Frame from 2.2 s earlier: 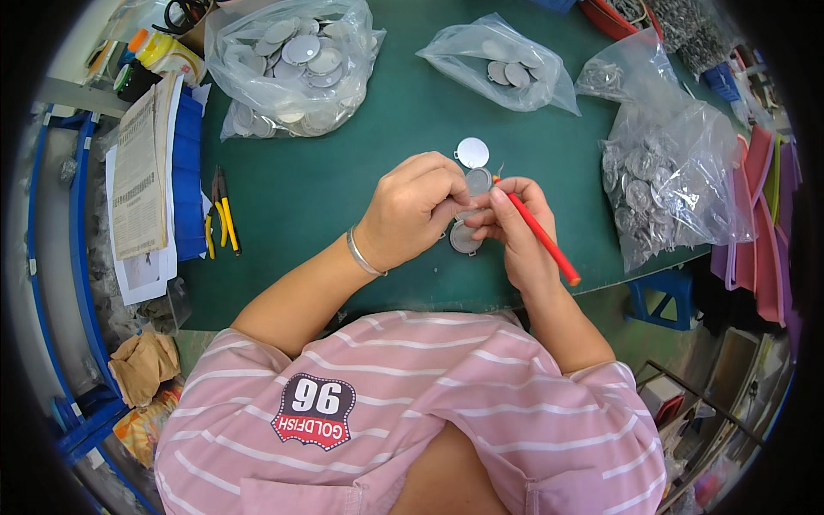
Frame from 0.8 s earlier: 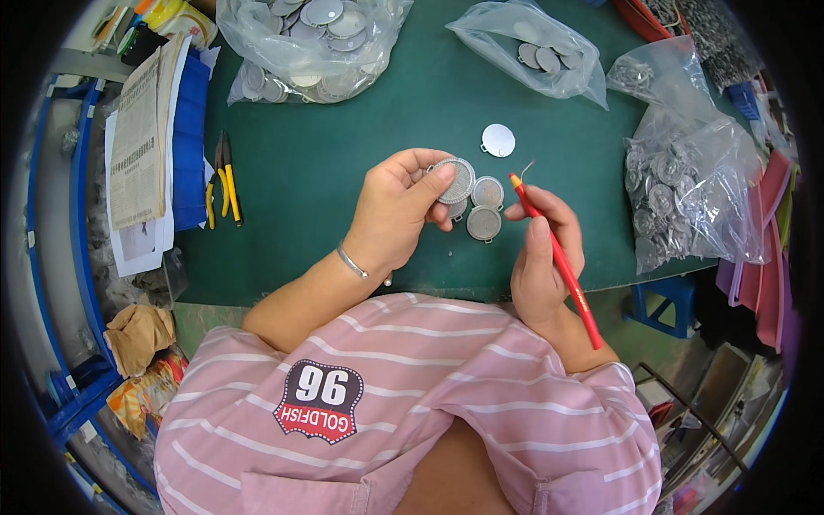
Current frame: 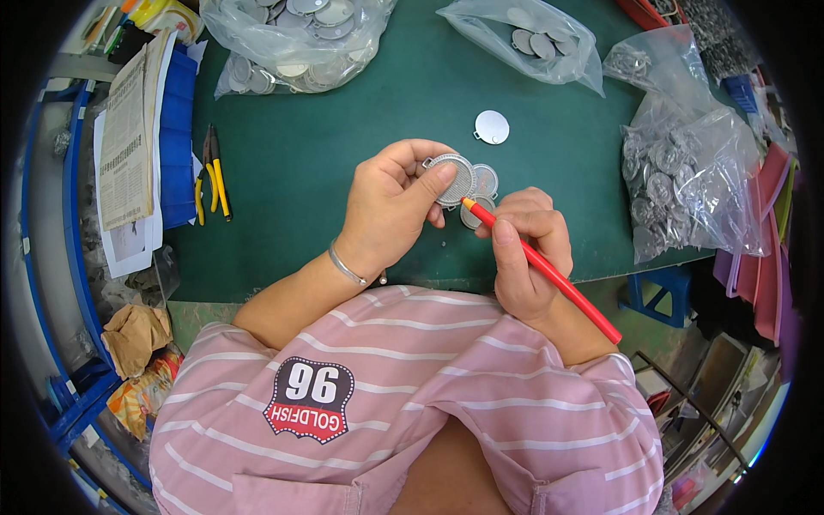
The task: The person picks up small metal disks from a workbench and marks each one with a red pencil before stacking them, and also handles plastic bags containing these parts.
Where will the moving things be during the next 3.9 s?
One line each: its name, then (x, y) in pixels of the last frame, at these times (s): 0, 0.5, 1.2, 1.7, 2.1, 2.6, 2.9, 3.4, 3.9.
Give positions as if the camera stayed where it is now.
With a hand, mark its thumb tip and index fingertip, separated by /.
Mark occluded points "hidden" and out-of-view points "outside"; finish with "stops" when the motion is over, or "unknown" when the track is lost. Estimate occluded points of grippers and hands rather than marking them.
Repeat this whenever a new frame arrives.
red pencil: (543, 268) (555, 273) (553, 268) (555, 271) (560, 266) (556, 264) (561, 254) (560, 243) (544, 243)
small round metal disk: (449, 178) (455, 187) (452, 185) (451, 191) (450, 191) (454, 195) (462, 202) (456, 196) (456, 180)
left hand: (453, 164)/(455, 161) (455, 171)/(459, 168) (453, 170)/(457, 164) (454, 177)/(458, 169) (453, 177)/(458, 169) (456, 183)/(461, 174) (459, 186)/(468, 177) (456, 180)/(463, 171) (439, 155)/(460, 153)
right hand: (496, 223)/(507, 228) (500, 227)/(511, 234) (509, 222)/(520, 226) (510, 223)/(521, 230) (522, 220)/(528, 223) (518, 218)/(525, 221) (517, 211)/(522, 214) (517, 207)/(521, 207) (501, 204)/(531, 178)

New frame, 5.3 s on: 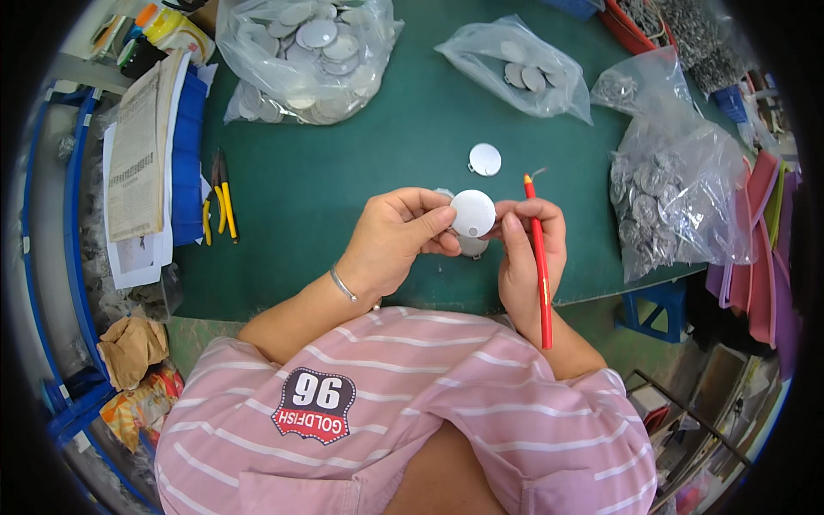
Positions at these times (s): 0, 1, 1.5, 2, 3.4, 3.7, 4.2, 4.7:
red pencil: (539, 260) (523, 258) (548, 264) (551, 274) (520, 265) (511, 269) (538, 255) (560, 203)
small round metal disk: (471, 212) (462, 208) (450, 208) (446, 203) (459, 241) (455, 226) (470, 216) hidden
left hand: (449, 207)/(455, 206) (456, 205)/(448, 195) (451, 199)/(448, 192) (443, 191)/(439, 191) (458, 215)/(469, 212) (446, 199)/(457, 209) (449, 206)/(459, 220) (445, 220)/(444, 188)
right hand: (512, 217)/(518, 206) (490, 222)/(504, 204) (534, 224)/(543, 179) (514, 239)/(522, 237) (484, 235)/(508, 206) (471, 240)/(491, 216) (498, 215)/(504, 201) (523, 158)/(521, 145)

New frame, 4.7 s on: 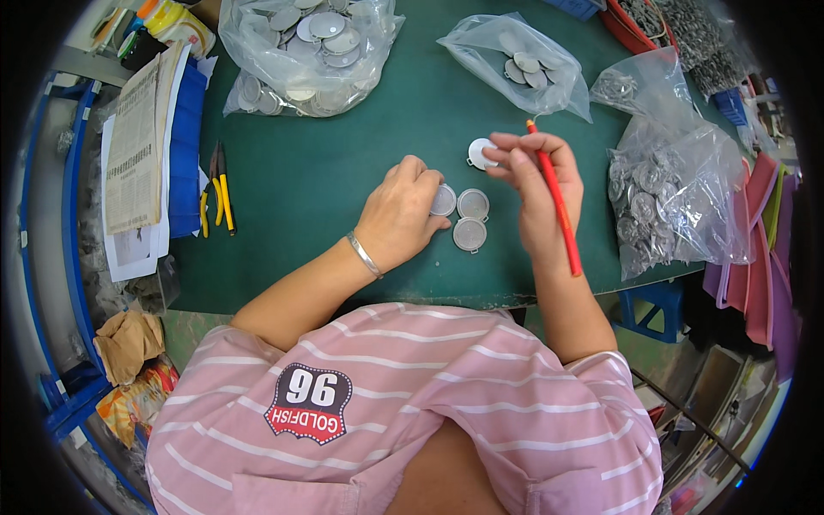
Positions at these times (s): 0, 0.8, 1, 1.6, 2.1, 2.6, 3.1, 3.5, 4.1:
red pencil: (556, 196) (533, 241) (541, 258) (542, 263) (536, 266) (542, 266) (541, 256) (526, 256) (536, 248)
small round metal disk: (440, 200) (442, 193) (442, 194) (442, 199) (443, 203) (441, 207) (449, 210) (440, 199) (463, 208)
left hand: (441, 213)/(440, 180) (437, 182)/(440, 175) (438, 184)/(440, 177) (437, 187)/(442, 179) (438, 190)/(443, 181) (438, 195)/(443, 186) (443, 195)/(451, 185) (434, 184)/(437, 182) (442, 187)/(453, 201)
right hand: (520, 151)/(518, 138) (507, 194)/(500, 181) (520, 221)/(514, 188) (515, 228)/(513, 217) (508, 227)/(504, 205) (508, 230)/(504, 227) (510, 225)/(505, 222) (488, 224)/(500, 199) (495, 201)/(499, 193)

